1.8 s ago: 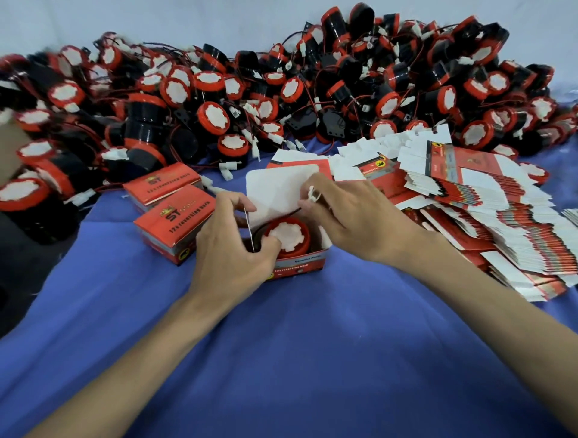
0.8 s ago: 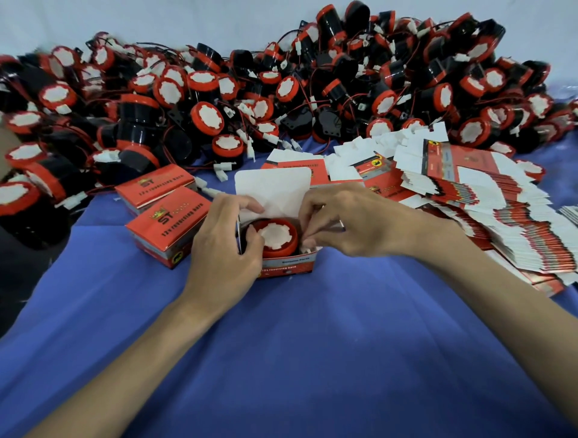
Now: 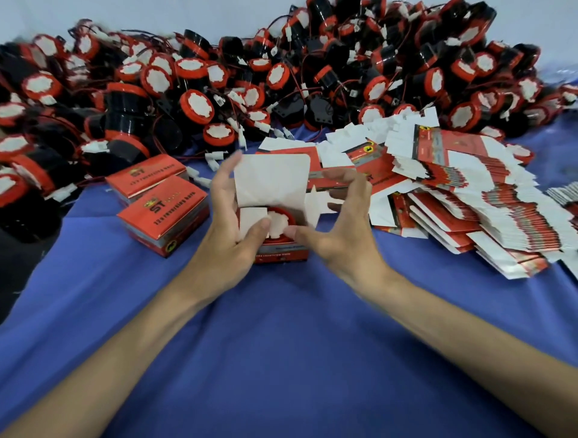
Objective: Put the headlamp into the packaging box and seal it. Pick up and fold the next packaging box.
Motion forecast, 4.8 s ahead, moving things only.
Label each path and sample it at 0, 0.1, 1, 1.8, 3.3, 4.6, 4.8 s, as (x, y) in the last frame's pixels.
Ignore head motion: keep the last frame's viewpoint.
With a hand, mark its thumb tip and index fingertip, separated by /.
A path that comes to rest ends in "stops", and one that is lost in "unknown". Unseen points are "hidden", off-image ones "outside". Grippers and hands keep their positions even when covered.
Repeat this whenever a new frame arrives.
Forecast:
red cardboard packaging box: (273, 235) (272, 236) (275, 240) (277, 243) (285, 239) (194, 216) (194, 216)
left hand: (273, 215)/(245, 152) (277, 217)/(230, 148) (271, 221)/(272, 210) (281, 230)/(287, 204) (295, 257)/(297, 209) (239, 235)/(252, 223) (280, 258)/(289, 248)
right hand: (284, 224)/(323, 178) (282, 224)/(308, 194) (292, 216)/(280, 206) (297, 227)/(291, 201) (300, 244)/(288, 226) (336, 208)/(345, 180) (326, 204)/(360, 175)

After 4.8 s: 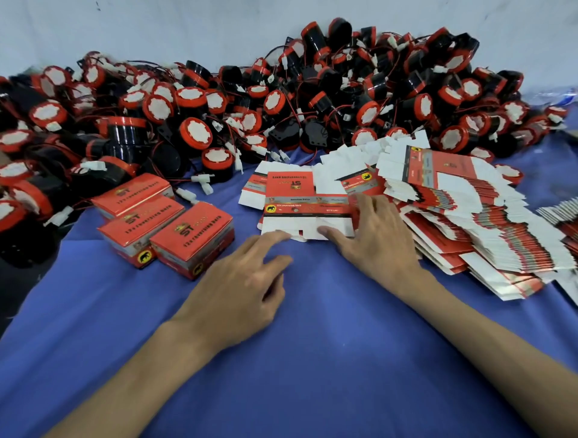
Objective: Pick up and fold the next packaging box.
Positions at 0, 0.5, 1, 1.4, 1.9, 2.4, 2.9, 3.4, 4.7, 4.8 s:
red cardboard packaging box: (306, 207) (302, 201) (301, 204) (312, 198) (306, 235) (313, 248) (314, 229) (297, 229) (300, 242) (300, 244)
left hand: (275, 280)/(284, 269) (296, 253)/(297, 214) (311, 223)/(291, 191) (322, 227)/(280, 173) (289, 263)/(277, 199) (322, 294)/(299, 214) (283, 239)/(290, 230) (280, 236)/(281, 210) (252, 218)/(269, 203) (280, 229)/(268, 199)
right hand: (321, 225)/(354, 196) (311, 226)/(345, 195) (331, 218)/(340, 197) (335, 204)/(342, 188) (347, 201)/(332, 182) (353, 197)/(331, 200) (322, 237)/(324, 191) (319, 235)/(327, 207) (328, 222)/(347, 232) (314, 233)/(330, 216)

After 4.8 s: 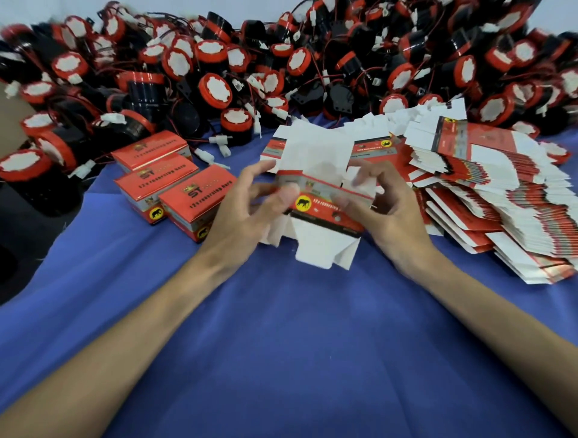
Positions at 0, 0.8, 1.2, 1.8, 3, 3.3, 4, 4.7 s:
red cardboard packaging box: (319, 200) (313, 223) (312, 234) (327, 226) (324, 202) (314, 204) (319, 204) (310, 219)
left hand: (297, 190)/(286, 161) (305, 195)/(309, 168) (293, 187)/(310, 175) (315, 221)/(323, 192) (347, 244)/(305, 146) (306, 209)/(285, 168) (319, 220)/(308, 164) (298, 229)/(326, 202)
right hand: (332, 200)/(350, 182) (327, 205)/(321, 164) (324, 205)/(317, 226) (342, 192)/(321, 180) (363, 179)/(330, 168) (344, 220)/(323, 173) (344, 190)/(338, 147) (329, 229)/(317, 180)

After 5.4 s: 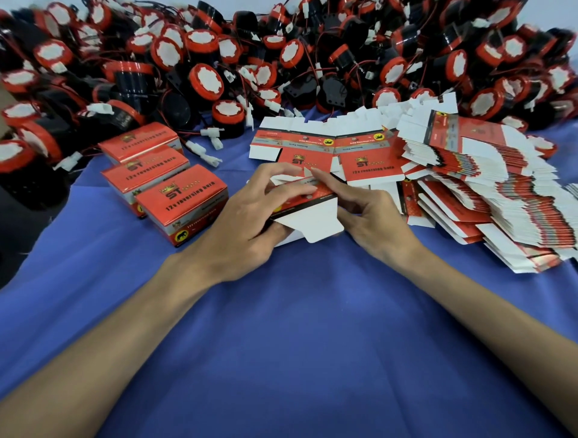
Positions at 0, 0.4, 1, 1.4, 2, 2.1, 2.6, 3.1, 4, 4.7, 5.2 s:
red cardboard packaging box: (304, 208) (306, 211) (302, 210) (299, 211) (302, 205) (303, 205) (302, 207) (302, 208) (304, 203) (296, 199) (273, 198)
left hand: (286, 220)/(312, 186) (313, 223)/(317, 187) (286, 220)/(310, 189) (283, 221)/(313, 188) (296, 224)/(309, 180) (294, 223)/(308, 180) (293, 214)/(309, 183) (298, 214)/(309, 183) (301, 199)/(273, 160) (272, 206)/(261, 190) (236, 204)/(242, 172)
right hand: (332, 209)/(316, 165) (345, 209)/(320, 170) (340, 204)/(313, 171) (315, 217)/(310, 183) (305, 213)/(315, 164) (301, 219)/(312, 155) (308, 215)/(311, 172) (314, 211)/(312, 171) (306, 227)/(314, 164) (345, 177)/(327, 180) unknown

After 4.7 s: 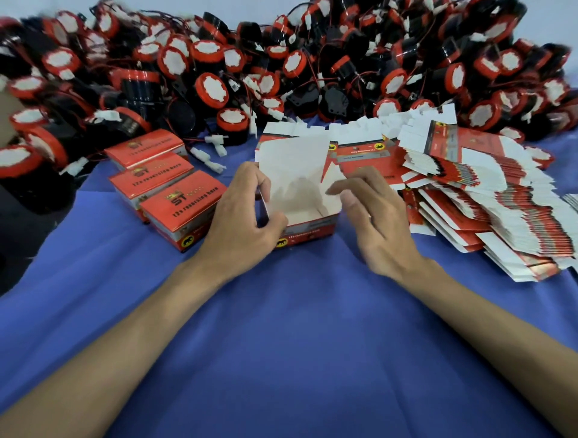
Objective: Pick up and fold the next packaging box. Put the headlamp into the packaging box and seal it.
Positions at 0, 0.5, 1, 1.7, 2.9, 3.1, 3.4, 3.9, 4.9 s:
red cardboard packaging box: (301, 206) (277, 205) (274, 204) (275, 195) (306, 209) (307, 209) (305, 204) (297, 223) (297, 216)
red and black wired headlamp: (233, 124) hidden hidden (388, 207) (395, 153) (380, 147) (382, 92) (289, 175) (287, 208)
red and black wired headlamp: hidden hidden hidden (347, 202) (337, 265) stops
left hand: (276, 213)/(266, 197) (241, 210)/(248, 179) (243, 206)/(249, 182) (249, 201)/(250, 178) (305, 216)/(292, 182) (302, 216)/(291, 183) (304, 213)/(287, 178) (312, 213)/(286, 164) (294, 202)/(284, 179)

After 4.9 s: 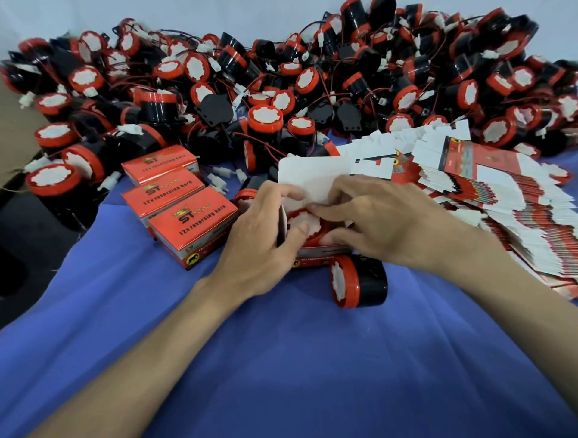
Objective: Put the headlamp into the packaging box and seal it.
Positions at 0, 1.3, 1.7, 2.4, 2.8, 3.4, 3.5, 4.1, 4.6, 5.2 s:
red cardboard packaging box: (314, 233) (313, 233) (306, 231) (314, 233) (314, 232) (312, 235) (303, 233) (305, 238) (313, 247) (314, 237)
red and black wired headlamp: (359, 281) (359, 281) (359, 281) (359, 281) (359, 281) (359, 281) (372, 279) (436, 230) stops
left hand: (312, 219)/(301, 196) (323, 236)/(299, 178) (322, 241)/(303, 174) (317, 222)/(318, 187) (305, 206)/(319, 187) (301, 201)/(311, 186) (300, 210)/(300, 183) (293, 220)/(286, 154) (304, 220)/(316, 215) (327, 246)/(325, 204)
right hand: (317, 228)/(294, 194) (306, 201)/(297, 194) (303, 221)/(301, 219) (286, 238)/(296, 239) (293, 237)/(295, 233) (308, 279)/(292, 223) (348, 278)/(311, 204) (310, 270)/(310, 236) (349, 213)/(335, 197) (342, 232)/(334, 206)

